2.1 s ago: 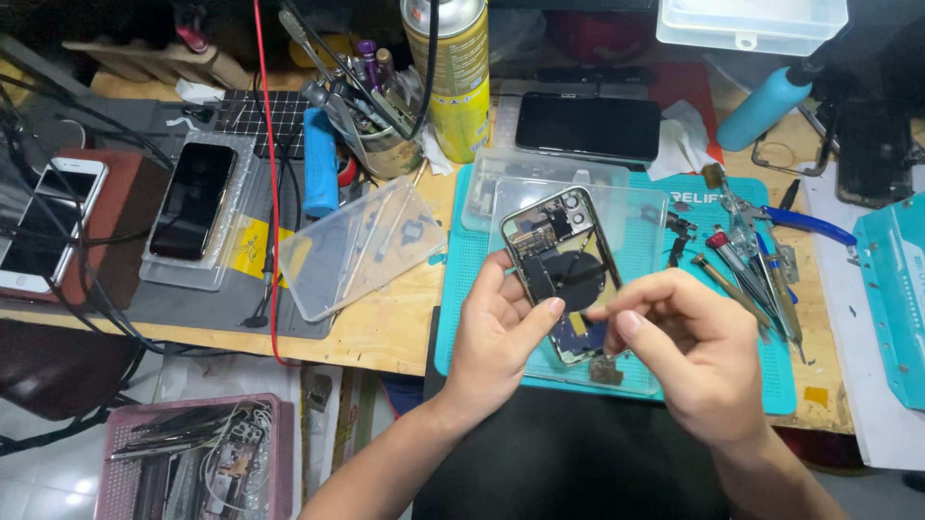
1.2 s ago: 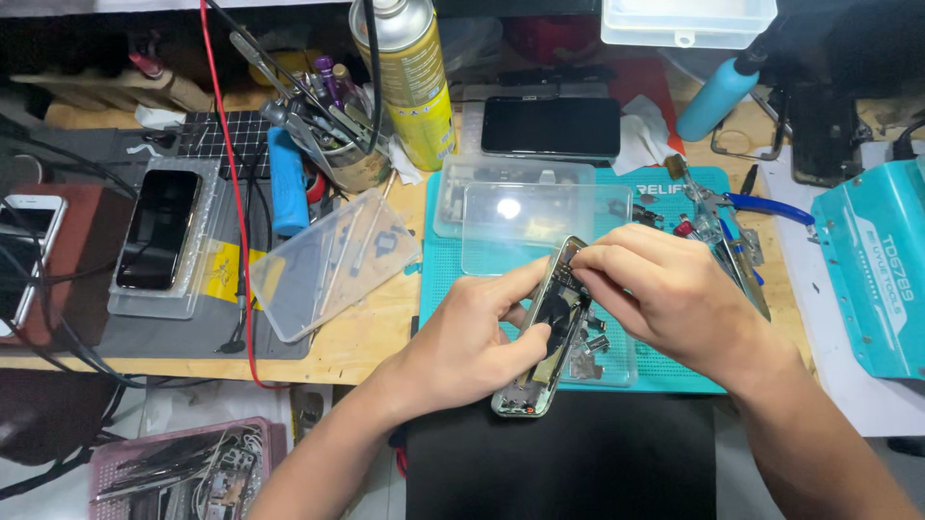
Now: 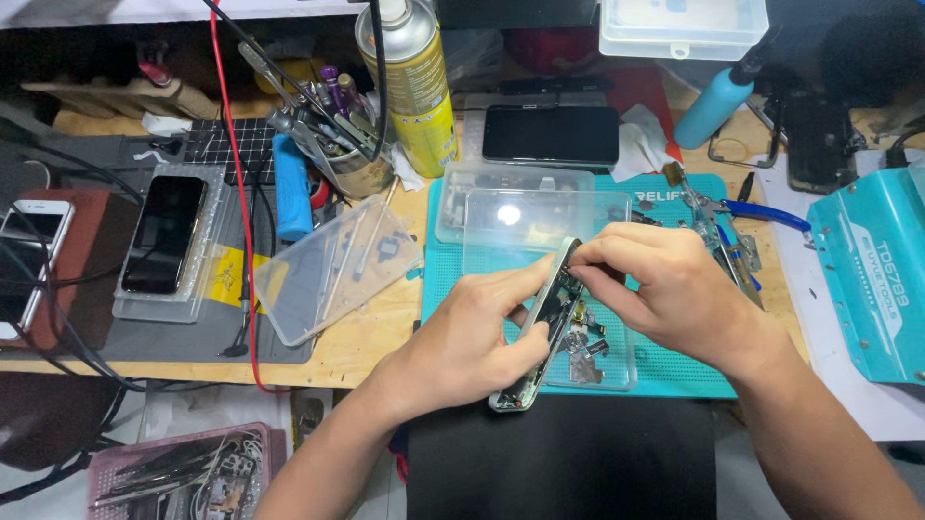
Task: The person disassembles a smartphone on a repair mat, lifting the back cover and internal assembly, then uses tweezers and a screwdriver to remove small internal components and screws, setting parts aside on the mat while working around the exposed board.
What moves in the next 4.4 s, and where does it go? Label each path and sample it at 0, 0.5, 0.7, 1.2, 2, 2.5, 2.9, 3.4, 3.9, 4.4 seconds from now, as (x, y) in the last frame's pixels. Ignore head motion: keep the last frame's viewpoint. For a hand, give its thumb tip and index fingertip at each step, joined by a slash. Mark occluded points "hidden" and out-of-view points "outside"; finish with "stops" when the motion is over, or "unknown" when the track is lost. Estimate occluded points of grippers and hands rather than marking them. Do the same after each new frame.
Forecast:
opened smartphone housing: (543, 326) (549, 330) (559, 318) (620, 297) (556, 297) (527, 303) (539, 297) stops
curved metal tweezers: (741, 267) (741, 267) (735, 267) (720, 265) (722, 265) (618, 269) (623, 257) (619, 260) (620, 267) (614, 273)
left hand: (545, 325)/(569, 249) (549, 327)/(579, 255) (551, 312)/(584, 247) (604, 304)/(636, 229) (529, 310)/(555, 239) (504, 296)/(512, 256) (514, 291)/(511, 267) (511, 280)/(505, 264) (509, 288)/(506, 272) (496, 305)/(503, 272)
right hand: (578, 275)/(579, 264) (574, 271)/(586, 270) (638, 258)/(642, 253) (732, 284)/(734, 268) (701, 280)/(693, 261) (593, 298)/(566, 268) (613, 279)/(586, 266) (604, 279)/(579, 266) (601, 292)/(581, 263) (594, 298)/(577, 262)

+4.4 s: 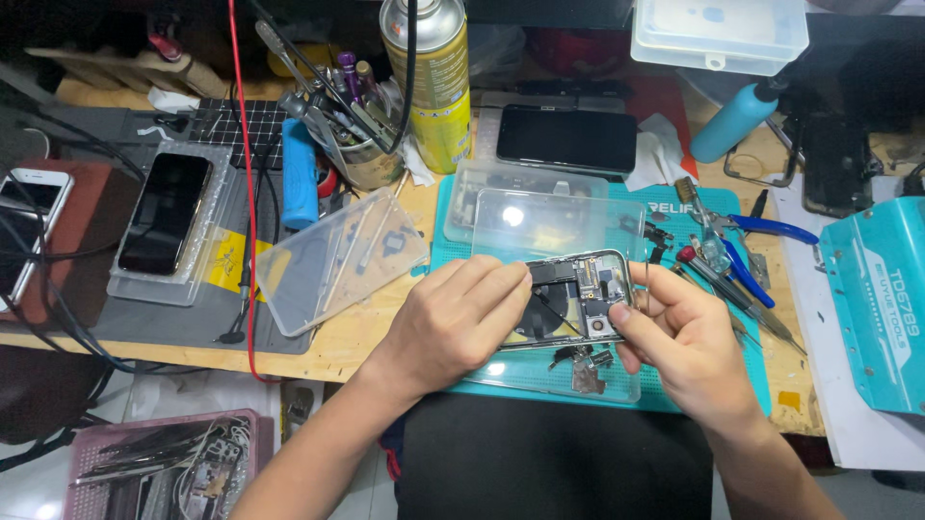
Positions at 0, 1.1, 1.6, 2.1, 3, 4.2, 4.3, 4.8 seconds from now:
opened smartphone housing: (554, 302) (562, 314) (575, 328) (576, 330) (576, 341) (536, 341) (535, 343) (540, 353)
curved metal tweezers: (639, 286) (648, 267) (644, 272) (634, 281) (653, 295) (617, 362) (615, 365) (646, 306)
left hand: (511, 311)/(522, 277) (553, 289)/(562, 280) (563, 306)/(571, 290) (561, 297)/(573, 286) (578, 330)/(582, 264) (514, 366)/(574, 276) (514, 368)/(574, 281) (523, 337)/(571, 292)
right hand: (615, 311)/(598, 271) (655, 279)/(655, 250) (648, 282)/(654, 260) (641, 286)/(643, 263) (642, 291)/(645, 278) (615, 335)/(587, 302) (610, 332)/(589, 302) (593, 298)/(585, 277)

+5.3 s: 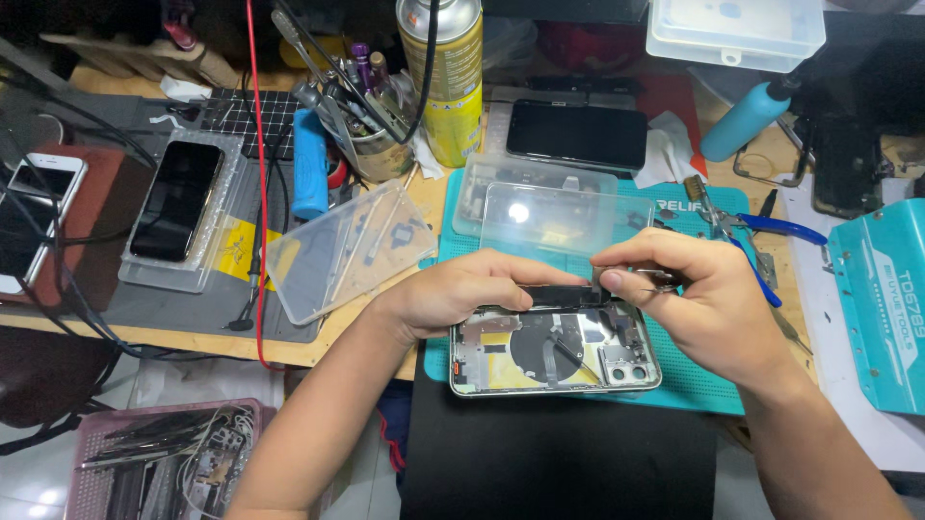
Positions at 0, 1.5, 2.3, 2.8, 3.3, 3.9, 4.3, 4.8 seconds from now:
curved metal tweezers: (653, 279) (658, 281) (671, 347) (682, 331) (678, 321) (677, 328) (675, 329) (668, 339)
left hand: (523, 305)/(581, 289) (531, 302)/(584, 300) (553, 306)/(594, 287) (541, 316)/(586, 278) (545, 320)/(590, 283) (546, 328)/(586, 272) (537, 327)/(588, 273) (536, 338)/(590, 275)
right hand: (609, 283)/(599, 267) (614, 285)/(601, 269) (619, 333)/(620, 308) (634, 337)/(627, 301) (618, 336)/(628, 313) (636, 332)/(634, 313) (620, 341)/(638, 318) (614, 342)/(637, 313)

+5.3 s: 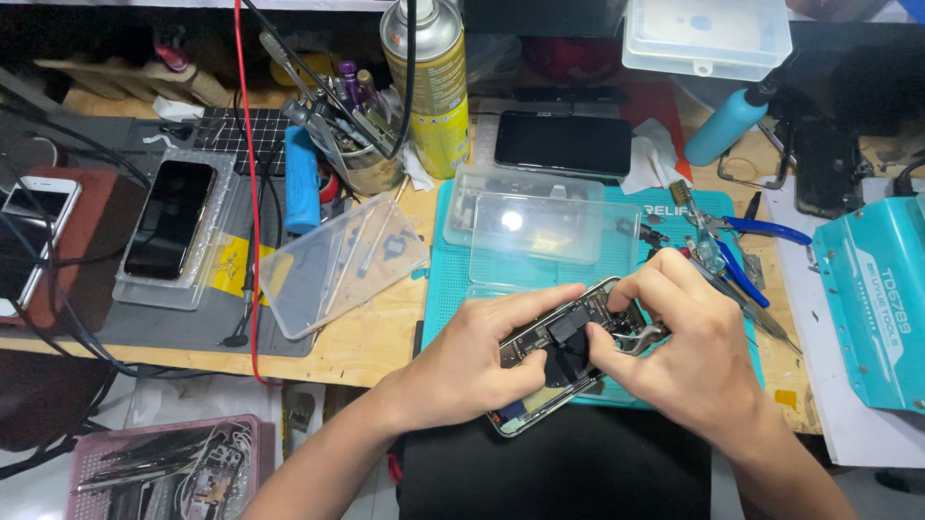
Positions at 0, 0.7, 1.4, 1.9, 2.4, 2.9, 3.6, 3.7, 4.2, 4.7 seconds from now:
opened smartphone housing: (559, 357) (558, 358) (559, 346) (568, 352) (565, 357) (568, 362) (561, 341) (559, 341) (553, 338) (559, 318)
curved metal tweezers: (646, 337) (657, 340) (675, 318) (674, 317) (673, 329) (675, 325) (698, 319) (694, 326) (690, 330) (678, 337)
left hand: (543, 359)/(578, 284) (538, 353)/(570, 286) (537, 330)/(558, 278) (551, 334)/(568, 306) (560, 334)/(562, 305) (555, 336)/(572, 313) (530, 301)/(562, 278) (526, 300)/(561, 276) (524, 295)/(563, 275) (524, 286)/(543, 265)
right hand: (595, 332)/(621, 305) (589, 336)/(622, 312) (610, 314)/(599, 275) (609, 310)/(598, 279) (607, 321)/(596, 287) (608, 317)/(596, 281) (633, 303)/(611, 275) (631, 311)/(610, 285) (626, 315)/(607, 295) (614, 326)/(597, 313)

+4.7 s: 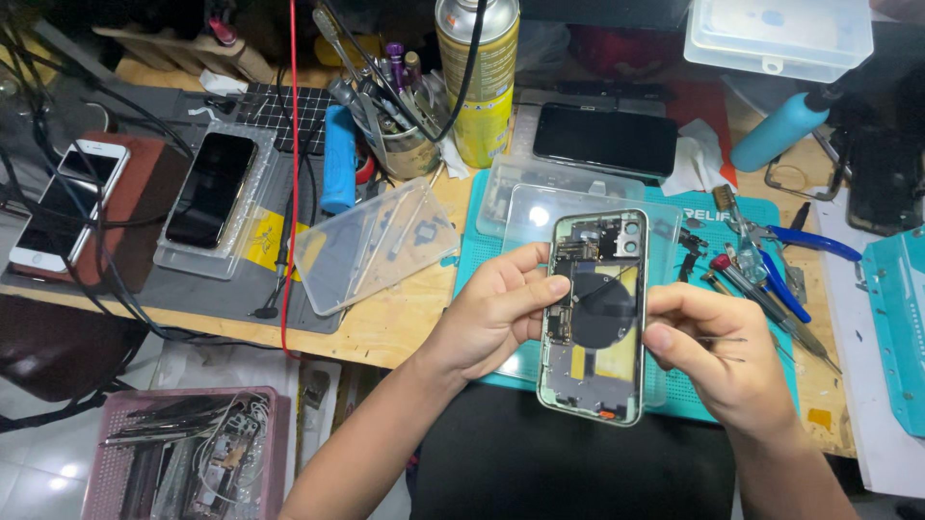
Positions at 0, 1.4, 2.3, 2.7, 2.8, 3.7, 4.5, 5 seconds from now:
opened smartphone housing: (593, 316) (607, 336) (622, 355) stops
curved metal tweezers: (717, 345) (730, 322) (707, 314) (699, 323) (699, 323) (695, 321) (700, 306) (701, 306)
left hand: (560, 281)/(580, 262) (583, 330)/(600, 285) (605, 351)/(626, 304) (604, 353)/(619, 315) (605, 353)/(619, 315) (604, 348)/(619, 307) (607, 346)/(624, 299) (606, 346)/(623, 307)
right hand: (649, 329)/(632, 315) (663, 309)/(641, 273) (633, 310)/(629, 301) (629, 311)/(633, 286) (630, 311)/(633, 287) (628, 306)/(632, 299) stops

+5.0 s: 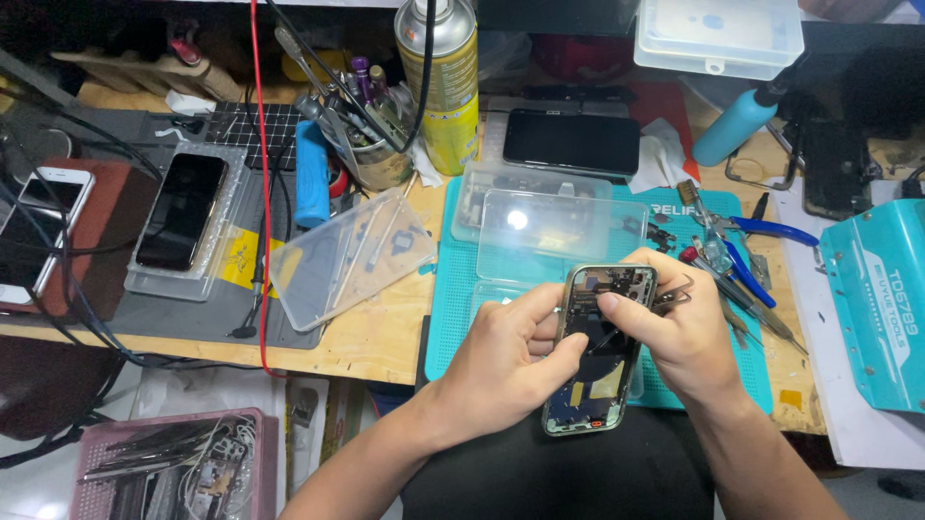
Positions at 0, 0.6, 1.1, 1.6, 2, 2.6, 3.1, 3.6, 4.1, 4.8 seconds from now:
opened smartphone housing: (597, 350) (599, 343) (588, 344) (578, 328) (580, 338) (582, 341) (564, 341) (565, 337) (572, 337) (573, 336)
curved metal tweezers: (671, 298) (677, 299) (705, 295) (654, 380) (631, 372) (645, 356) (650, 351) (663, 308) (655, 295) (655, 291)
left hand: (580, 342)/(595, 303) (585, 336)/(601, 294) (560, 324)/(579, 284) (554, 316)/(572, 278) (556, 321)/(573, 286) (561, 325)/(576, 289) (562, 315)/(561, 294) (567, 315)/(564, 275) (583, 318)/(582, 286) (578, 317)/(577, 291)
right hand: (605, 299)/(607, 293) (611, 297)/(612, 290) (649, 289)/(618, 255) (600, 332)/(598, 303) (588, 318)/(594, 297) (588, 306)/(598, 290) (581, 313)/(612, 292) (583, 315)/(583, 261) (587, 306)/(585, 275) (584, 305)/(585, 281)

